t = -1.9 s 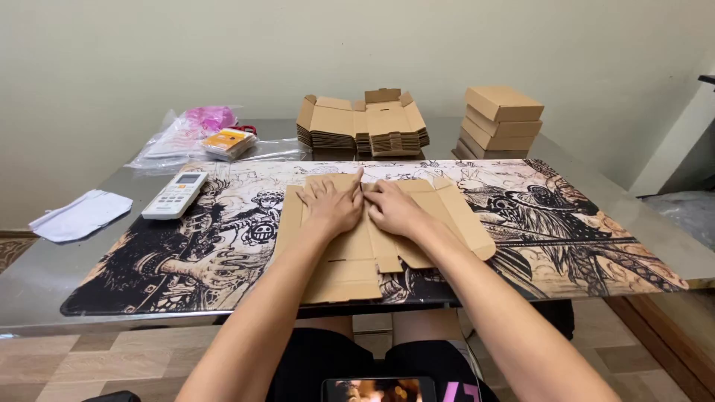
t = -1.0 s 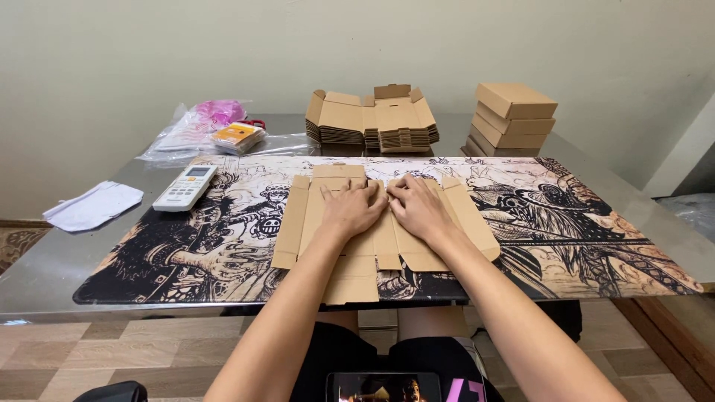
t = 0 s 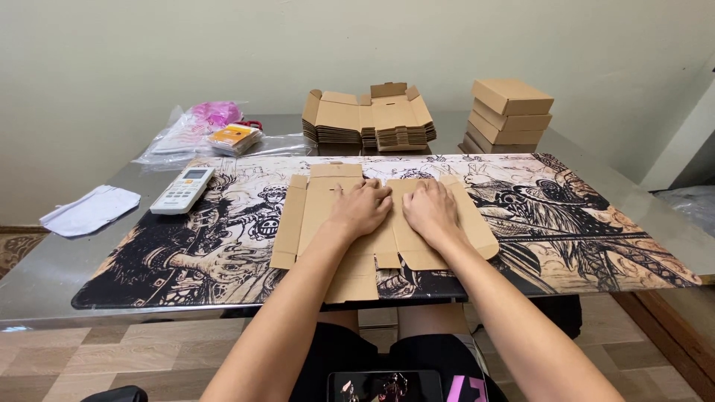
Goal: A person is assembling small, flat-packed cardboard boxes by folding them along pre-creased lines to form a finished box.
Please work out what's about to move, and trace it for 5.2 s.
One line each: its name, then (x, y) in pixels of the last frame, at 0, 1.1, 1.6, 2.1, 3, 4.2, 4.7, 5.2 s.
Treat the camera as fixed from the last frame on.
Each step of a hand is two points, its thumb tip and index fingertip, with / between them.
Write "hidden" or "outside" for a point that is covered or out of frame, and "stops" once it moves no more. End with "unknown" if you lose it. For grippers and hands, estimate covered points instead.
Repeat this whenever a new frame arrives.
flat brown cardboard box blank: (381, 228) (373, 229) (365, 226) stops
right hand: (411, 195)/(419, 194) (409, 199)/(409, 201) (434, 198)/(430, 196) stops

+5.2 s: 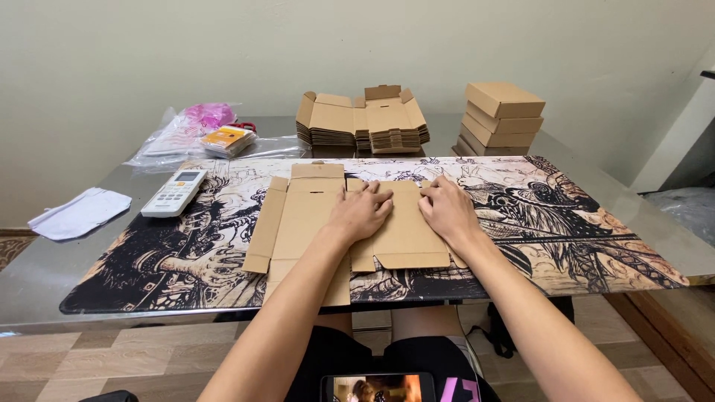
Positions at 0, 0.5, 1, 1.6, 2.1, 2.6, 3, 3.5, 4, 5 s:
flat brown cardboard box blank: (357, 227) (357, 227) (356, 226) (357, 229) (354, 223) (353, 220) (353, 213) (346, 215) stops
left hand: (391, 203)/(395, 195) (387, 205)/(385, 191) (387, 205)/(384, 190) (387, 208)/(384, 193) (383, 201)/(382, 188) (380, 202)/(377, 188) (371, 284)/(378, 250) (368, 288)/(361, 234) (367, 294)/(368, 246) (364, 292)/(366, 250)
right hand: (426, 198)/(421, 198) (429, 199)/(425, 201) (436, 205)/(423, 204) (441, 208)/(429, 217) (449, 209)/(432, 219) (453, 232)/(436, 242) (441, 236)/(432, 224) (460, 245)/(429, 225) (456, 251)/(429, 235) (449, 243)/(436, 239)

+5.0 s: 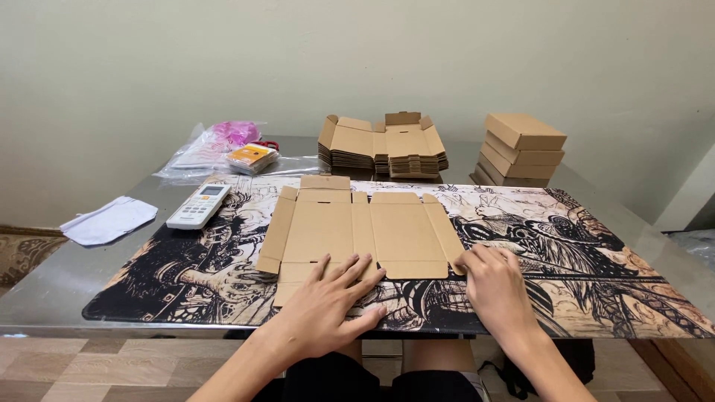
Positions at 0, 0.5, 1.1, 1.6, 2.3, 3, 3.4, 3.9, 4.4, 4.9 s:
flat brown cardboard box blank: (362, 236) (361, 235) (377, 235) (394, 235) stops
left hand: (383, 313)/(386, 272) (384, 313)/(386, 270) (383, 314)/(376, 272) (383, 314)/(381, 275) (384, 315)/(383, 275) (383, 316)/(382, 275) (383, 316)/(382, 277) (388, 310)/(380, 290) (399, 265)/(386, 266) (407, 266)/(391, 228)
right hand: (468, 270)/(455, 264) (461, 274)/(441, 261) (453, 274)/(436, 264) (466, 274)/(460, 269) (423, 277)/(409, 268) (420, 277)/(406, 268) (421, 277)/(411, 268) (442, 282)/(413, 273) (423, 238)/(405, 242) (415, 219)/(396, 213)

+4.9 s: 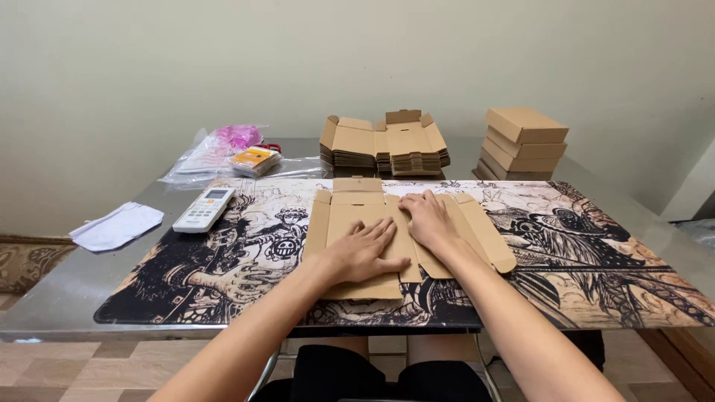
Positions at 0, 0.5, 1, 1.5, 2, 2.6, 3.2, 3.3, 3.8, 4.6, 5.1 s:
flat brown cardboard box blank: (399, 234) (399, 233) (398, 231) (421, 233) stops
left hand: (412, 263)/(395, 225) (409, 269)/(390, 206) (412, 265)/(386, 201) (365, 241)/(343, 214) (366, 222)/(347, 217) (376, 222)/(365, 206) (364, 244)/(359, 243) (361, 252)/(359, 251) (348, 280)/(354, 256) (351, 280)/(365, 266) (372, 295)/(364, 274)
right hand: (418, 216)/(399, 211) (416, 215)/(393, 208) (377, 216)/(386, 210) (399, 210)/(396, 202) (396, 225)/(384, 210) (401, 217)/(386, 204) (414, 239)/(399, 229) (414, 239)/(401, 231) (413, 262)/(405, 244) (424, 275)/(410, 271) (410, 280)/(405, 265)

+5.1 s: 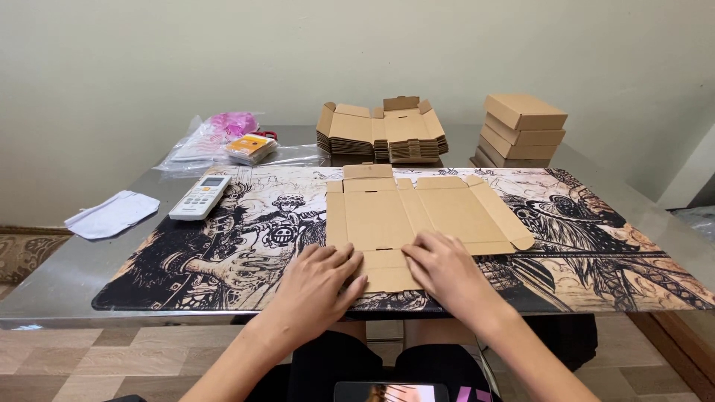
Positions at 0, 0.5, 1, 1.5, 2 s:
flat brown cardboard box blank: (418, 219) (420, 218) (422, 220) (424, 224) (436, 245)
left hand: (368, 280)/(360, 259) (370, 287)/(367, 252) (374, 294)/(393, 271) (380, 300)/(396, 277) (385, 257)/(379, 258)
right hand: (405, 265)/(401, 250) (402, 263)/(399, 260) (416, 266)/(418, 276) (411, 269)/(409, 279) (403, 213)/(400, 206)

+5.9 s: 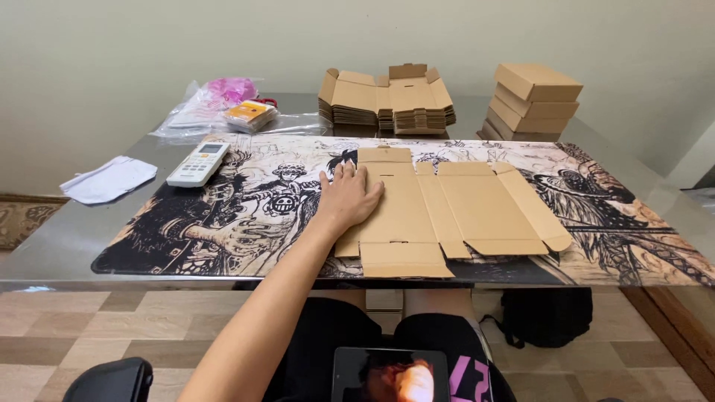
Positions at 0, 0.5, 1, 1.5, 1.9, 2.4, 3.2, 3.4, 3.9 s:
left hand: (380, 185)/(364, 171) (381, 182)/(365, 168) (390, 180)/(369, 173) (388, 172)/(380, 169) (390, 172)/(384, 165) (389, 170)/(383, 163) (379, 176)/(376, 182) (380, 176)/(376, 182) (384, 177)/(378, 187)

